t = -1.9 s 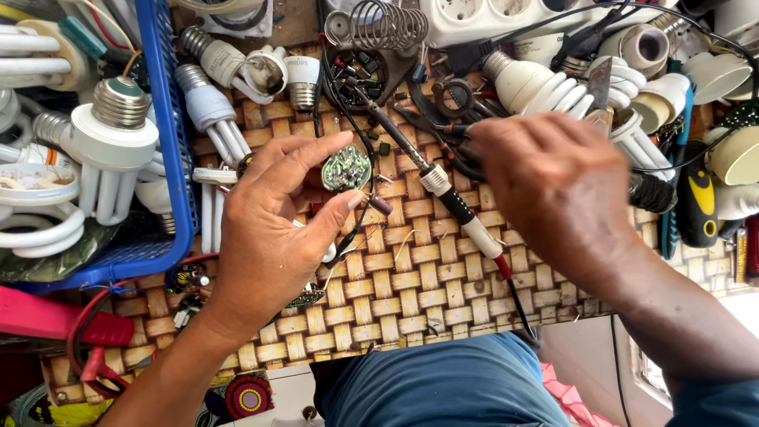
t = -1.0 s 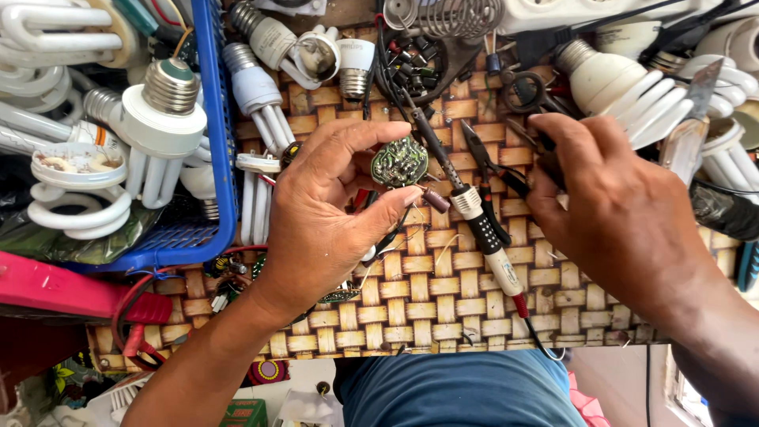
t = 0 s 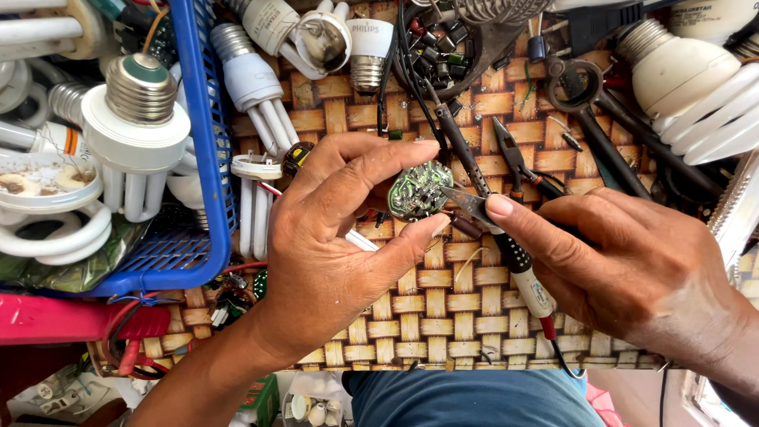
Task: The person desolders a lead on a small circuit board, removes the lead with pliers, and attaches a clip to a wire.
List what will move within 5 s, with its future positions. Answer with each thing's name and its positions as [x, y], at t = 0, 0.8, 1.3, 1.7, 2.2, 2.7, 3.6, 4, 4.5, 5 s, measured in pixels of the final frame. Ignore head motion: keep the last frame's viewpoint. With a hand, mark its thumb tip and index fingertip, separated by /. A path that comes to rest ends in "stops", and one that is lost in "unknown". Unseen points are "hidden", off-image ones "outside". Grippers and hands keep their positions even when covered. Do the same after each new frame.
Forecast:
left hand: [441, 215]/[424, 147] [446, 216]/[420, 153] [444, 212]/[418, 158] [444, 217]/[420, 153] [446, 222]/[419, 157] [445, 219]/[419, 157] [443, 224]/[417, 162] [444, 220]/[418, 158] [442, 224]/[419, 153] [441, 229]/[424, 155]
right hand: [539, 239]/[498, 207] [543, 238]/[494, 210] [533, 256]/[490, 208] [548, 236]/[494, 206] [556, 230]/[492, 205] [538, 245]/[489, 207] [531, 267]/[490, 206] [535, 243]/[492, 208] [540, 235]/[492, 207] [530, 243]/[490, 204]

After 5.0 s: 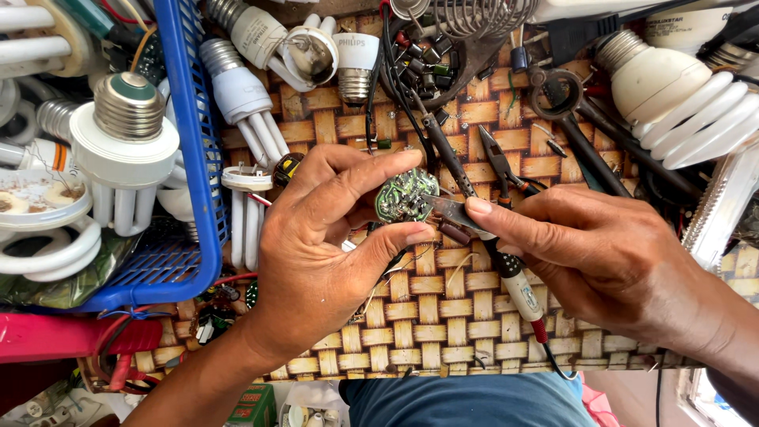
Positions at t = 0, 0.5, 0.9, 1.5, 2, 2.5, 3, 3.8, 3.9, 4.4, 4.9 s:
round green circuit board with brown capacitor: [407, 196] [409, 196] [404, 196] [408, 201] [394, 193] [346, 160] [337, 146] [356, 153] [357, 155] stops
dark-bladed knife: [498, 225] [500, 232] [530, 209] [534, 201] [559, 173] stops
soldering iron: [485, 222] [485, 222] [485, 222] [485, 222] [485, 222] [522, 219] [568, 210] [552, 213] stops
left hand: [427, 232]/[408, 160] [432, 233]/[411, 159] [421, 209]/[406, 165] [433, 215]/[413, 171] [413, 198]/[402, 168] [367, 177]/[335, 125] [353, 172]/[321, 106] [374, 183]/[342, 117] [373, 184]/[342, 119] [382, 186]/[348, 122] [379, 190]/[346, 120]
right hand: [515, 244]/[475, 207] [520, 263]/[480, 203] [539, 232]/[515, 186] [538, 207]/[527, 164] [485, 247]/[512, 214] [524, 248]/[533, 200] [556, 236]/[581, 184] [538, 234]/[567, 187] [535, 234]/[565, 186] [540, 235]/[575, 188] [538, 235]/[566, 185]

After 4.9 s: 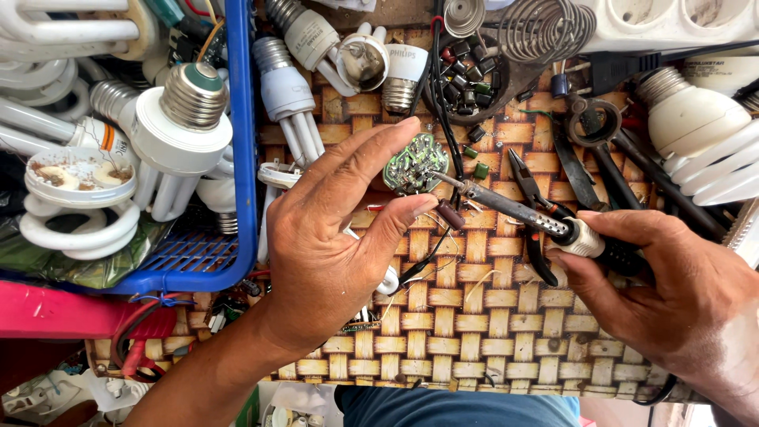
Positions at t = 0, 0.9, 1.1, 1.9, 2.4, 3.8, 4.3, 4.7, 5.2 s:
round green circuit board with brown capacitor: [415, 165] [418, 171] [418, 172] [420, 173] [419, 184] [421, 181] [420, 178] [420, 179] [418, 170]
left hand: [426, 198]/[406, 128] [428, 202]/[410, 139] [429, 202]/[412, 139] [432, 207]/[412, 144] [449, 217]/[403, 156] [447, 217]/[413, 146] [442, 210]/[411, 140] [443, 213]/[415, 144] [433, 209]/[417, 134]
right hand: [564, 258]/[597, 211] [561, 259]/[599, 218] [561, 260]/[597, 222] [561, 255]/[602, 217] [559, 257]/[600, 218] [559, 277]/[587, 231] [562, 276]/[586, 233] [559, 273]/[582, 229] [566, 269]/[600, 221]

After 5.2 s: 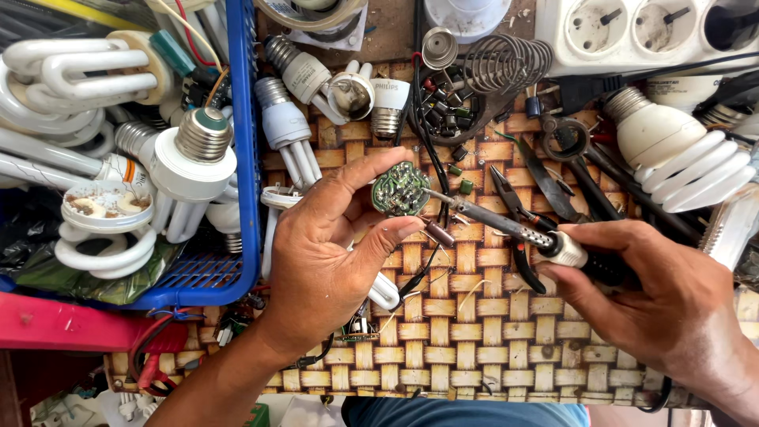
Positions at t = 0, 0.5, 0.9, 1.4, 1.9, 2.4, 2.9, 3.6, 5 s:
round green circuit board with brown capacitor: [400, 190] [401, 190] [402, 193] [403, 197] [401, 203] [379, 191] [359, 178] [441, 239] [432, 222]
soldering iron: [563, 250] [564, 252] [565, 251] [533, 241] [524, 231] [516, 220] stops
needle-nose pliers: [517, 210] [517, 210] [517, 210] [517, 210] [517, 210] [517, 210] [517, 210] [517, 210] [580, 222]
left hand: [416, 225]/[397, 159] [412, 222]/[395, 159] [420, 230]/[392, 159] [426, 230]/[394, 169] [419, 221]/[392, 176] [403, 209]/[363, 159] [385, 198]/[344, 149] [464, 274]/[440, 206] [450, 258]/[429, 188]
right hand: [550, 277]/[579, 230] [551, 276]/[577, 231] [554, 276]/[571, 230] [524, 268]/[543, 210] [549, 230]/[566, 216] [453, 272]/[458, 222] [372, 239]/[384, 204] [575, 251]/[585, 227] [595, 239]/[614, 215]

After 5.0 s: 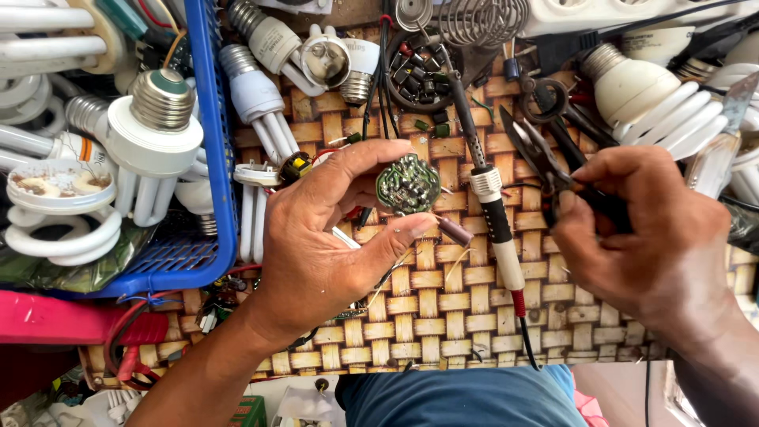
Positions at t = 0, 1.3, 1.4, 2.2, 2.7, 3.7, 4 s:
round green circuit board with brown capacitor: [408, 185] [417, 194] [415, 194] [411, 196] [411, 191] [354, 143] [372, 161]
needle-nose pliers: [557, 184] [511, 204] [508, 203] [494, 196] [537, 190] [534, 161] [532, 161]
left hand: [428, 221]/[403, 149] [441, 232]/[413, 163] [440, 231]/[411, 165] [442, 230]/[409, 167] [433, 223]/[403, 162] [313, 133]/[367, 142] [358, 157]/[372, 151]
right hand: [572, 199]/[589, 173] [516, 220]/[555, 212] [511, 217]/[553, 214] [494, 213]/[524, 201] [523, 200]/[553, 206] [529, 179]/[557, 177] [527, 179]/[548, 167]

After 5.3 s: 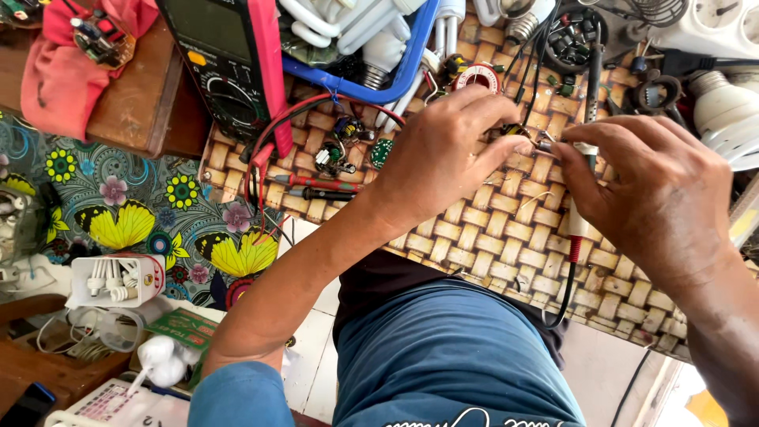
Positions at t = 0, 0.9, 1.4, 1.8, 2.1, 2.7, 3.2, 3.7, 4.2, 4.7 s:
round green circuit board with brown capacitor: [512, 133] [502, 133] [495, 132] stops
small circuit board with blue transformer: [347, 128] [347, 128] [347, 132] [352, 141] [360, 142] [350, 132] [350, 132] [350, 132] hidden hidden
small circuit board with white connector and wires: [331, 158] [321, 163] [349, 159] [345, 159] [349, 159] [338, 161] [342, 161] [338, 161] [338, 160] [356, 152]
left hand: [525, 143]/[513, 120] [317, 160]/[314, 158] [322, 148]/[325, 139] [315, 146]/[321, 141] [320, 149]/[327, 140] [302, 148]/[313, 141] [316, 149]/[325, 143] [313, 146]/[323, 139] [300, 151]/[314, 143] [352, 169]/[333, 144]
right hand: [556, 140]/[574, 135] [377, 150]/[380, 144] [360, 143]/[357, 129] [376, 140]/[369, 129] [389, 144]/[378, 131] [389, 161]/[381, 135] [407, 155]/[387, 130] [373, 165]/[342, 139] [370, 153]/[347, 150] [368, 133]/[366, 138]

